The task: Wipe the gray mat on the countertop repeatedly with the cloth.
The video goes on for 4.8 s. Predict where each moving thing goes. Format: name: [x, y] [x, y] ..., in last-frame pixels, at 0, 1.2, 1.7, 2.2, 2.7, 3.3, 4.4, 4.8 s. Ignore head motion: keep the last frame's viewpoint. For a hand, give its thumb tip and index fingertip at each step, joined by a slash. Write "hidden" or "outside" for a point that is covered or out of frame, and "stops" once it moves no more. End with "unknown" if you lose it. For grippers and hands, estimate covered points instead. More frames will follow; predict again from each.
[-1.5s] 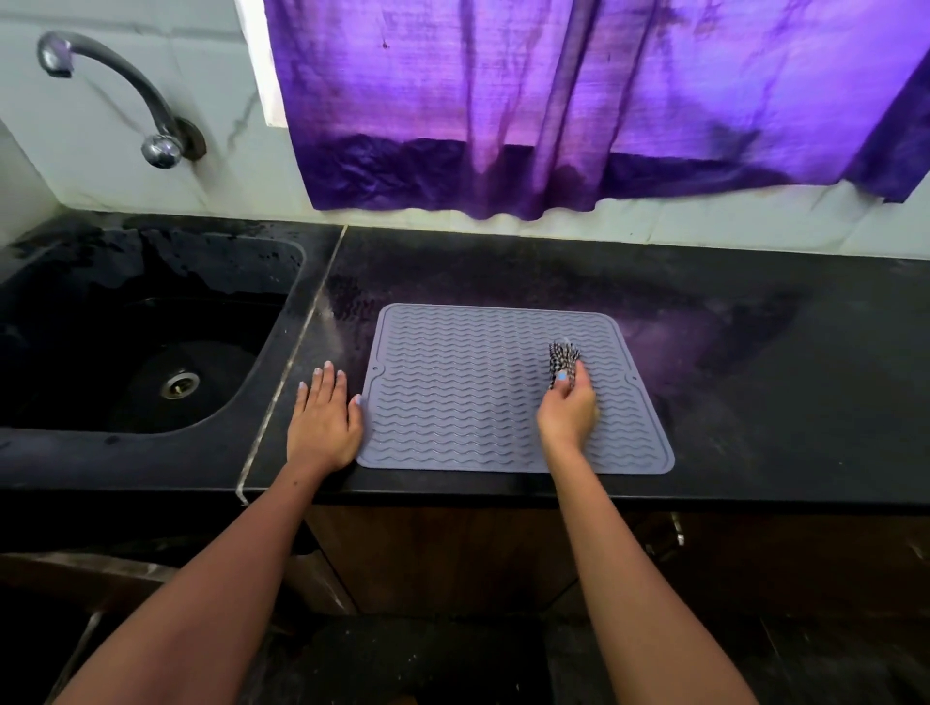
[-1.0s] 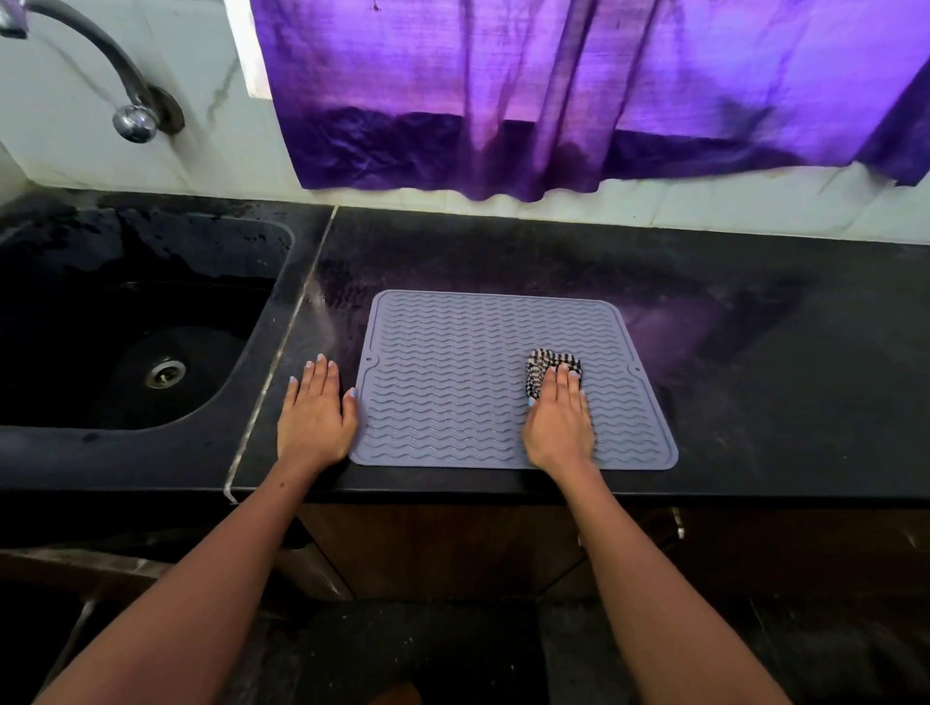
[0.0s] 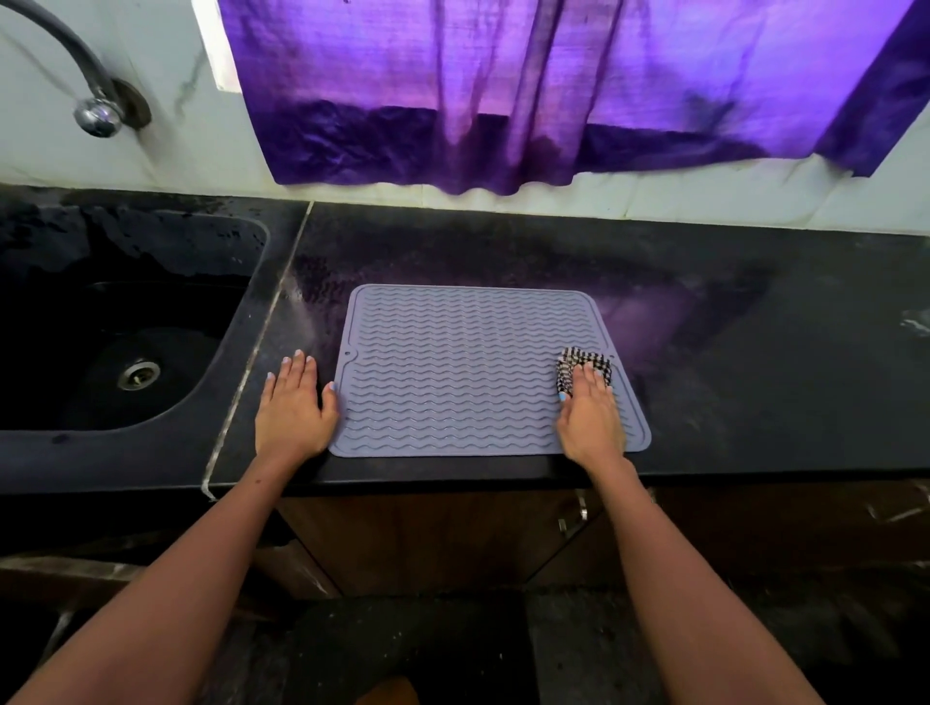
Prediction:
black and white checkered cloth: [583, 369] [632, 385] [560, 384] [524, 360] [473, 379] [424, 382] [369, 382] [374, 375]
right hand: [566, 395]/[580, 363] [634, 368]/[632, 359] [542, 408]/[568, 378] [518, 378]/[537, 353] [456, 407]/[486, 371] [407, 411]/[437, 377] [352, 415]/[379, 373] [373, 391]/[386, 365]

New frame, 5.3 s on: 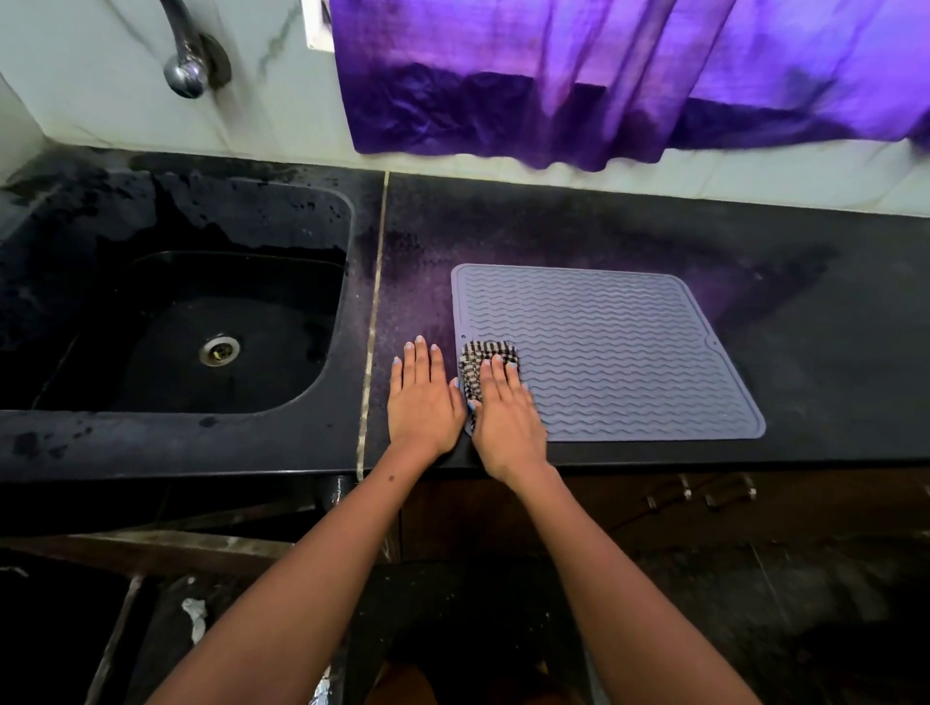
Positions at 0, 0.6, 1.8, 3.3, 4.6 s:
black and white checkered cloth: [487, 365] [556, 324] [489, 284] [599, 240] [624, 283]
left hand: [451, 376]/[430, 341] [457, 364]/[432, 338] [466, 337]/[451, 304] [469, 337]/[448, 310] [472, 338]/[447, 310]
right hand: [475, 399]/[491, 355] [563, 340]/[567, 328] [475, 309]/[493, 279] [597, 253]/[591, 254] [612, 303]/[628, 278]

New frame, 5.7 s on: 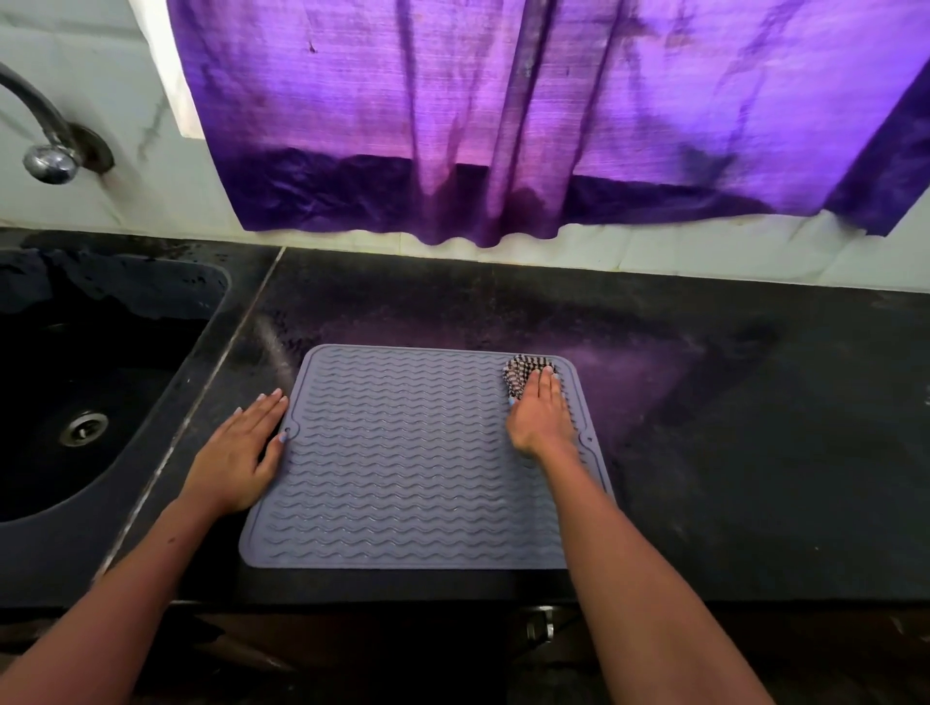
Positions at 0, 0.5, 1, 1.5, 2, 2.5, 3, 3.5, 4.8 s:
black and white checkered cloth: [526, 375] [574, 361] [559, 394] [581, 399] [551, 415] [487, 410] [475, 418] [411, 430] [360, 426]
left hand: [285, 435]/[280, 400] [285, 435]/[281, 399] [285, 436]/[281, 400] [283, 435]/[279, 401] [282, 436]/[282, 402] [275, 438]/[280, 397] [276, 438]/[279, 399] [274, 435]/[280, 398] [265, 440]/[280, 399]
right hand: [518, 403]/[541, 368] [578, 378]/[585, 369] [558, 423]/[564, 387] [579, 424]/[591, 390] [544, 450]/[555, 404] [485, 440]/[492, 398] [478, 454]/[482, 404] [399, 463]/[420, 417] [347, 454]/[372, 420]

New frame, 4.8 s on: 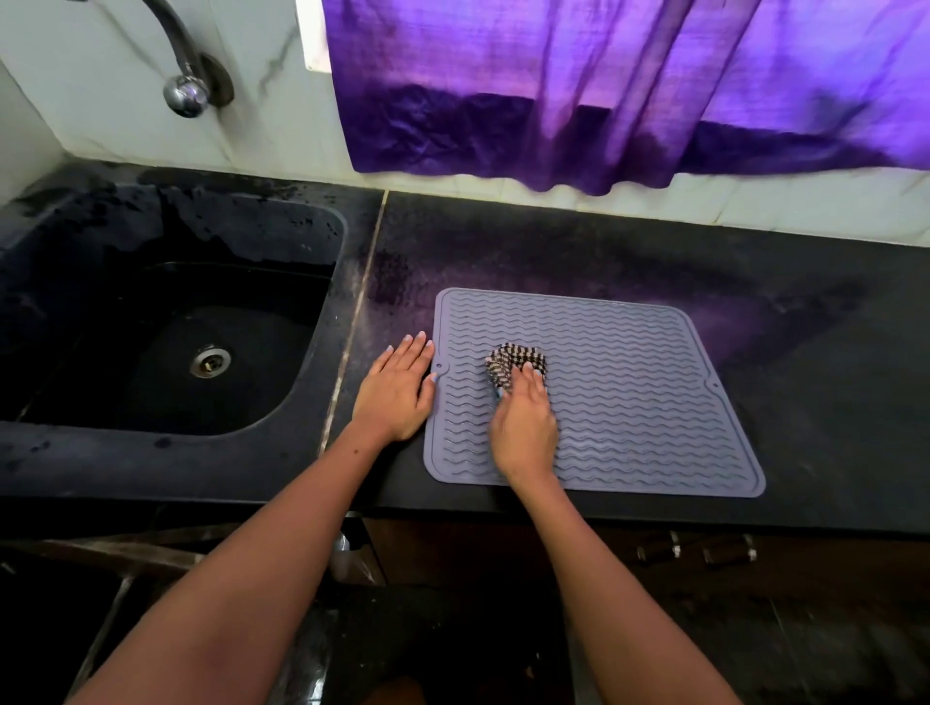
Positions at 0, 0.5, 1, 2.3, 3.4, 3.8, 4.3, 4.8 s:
black and white checkered cloth: [514, 365] [476, 372] [478, 367] [522, 392] [535, 402] [539, 400] [553, 399] [592, 390]
right hand: [506, 389]/[522, 360] [454, 401]/[479, 361] [486, 392]/[490, 359] [516, 422]/[524, 380] [526, 434]/[541, 391] [544, 439]/[544, 395] [540, 442]/[556, 400] [606, 407]/[603, 383]

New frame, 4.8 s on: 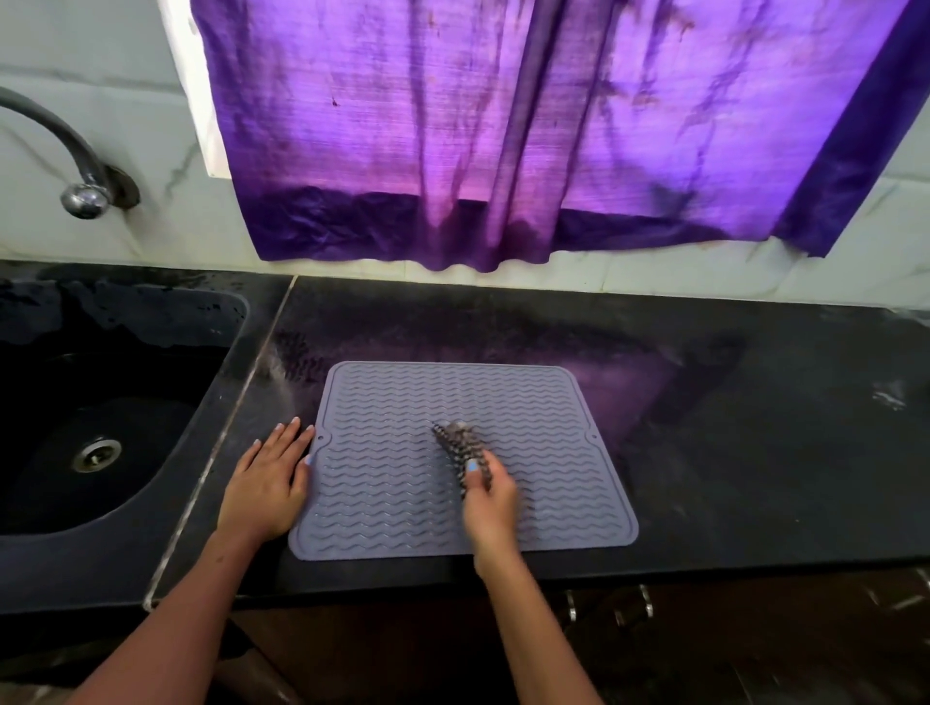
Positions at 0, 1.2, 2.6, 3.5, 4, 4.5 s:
black and white checkered cloth: [462, 449] [580, 452] [574, 424] [560, 393] [557, 376] [559, 364]
right hand: [474, 465]/[474, 442] [575, 479]/[586, 445] [575, 442]/[575, 424] [557, 409]/[565, 392] [543, 390]/[564, 371] [559, 369]/[567, 367]

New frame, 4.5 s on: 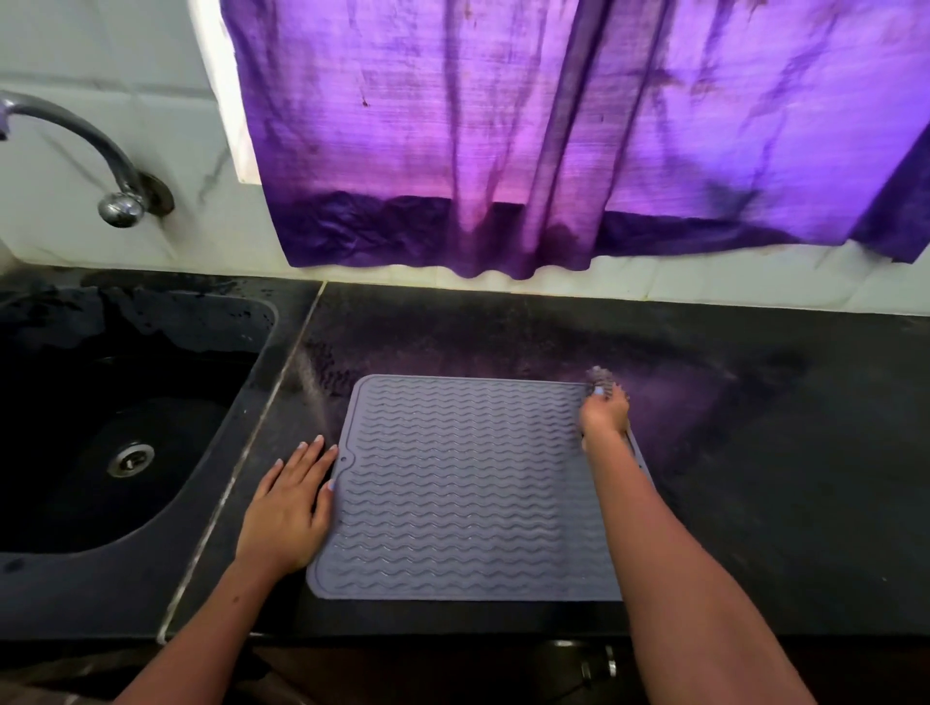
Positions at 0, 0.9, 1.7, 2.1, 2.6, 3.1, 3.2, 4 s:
black and white checkered cloth: [600, 384] [535, 377] [474, 377] [432, 368] [418, 384] [372, 399] [371, 400] [366, 419]
right hand: [600, 390]/[609, 386] [536, 385]/[541, 373] [471, 397]/[478, 367] [431, 387]/[442, 362] [412, 405]/[422, 374] [376, 426]/[377, 381] [373, 435]/[375, 384] [367, 444]/[371, 408]

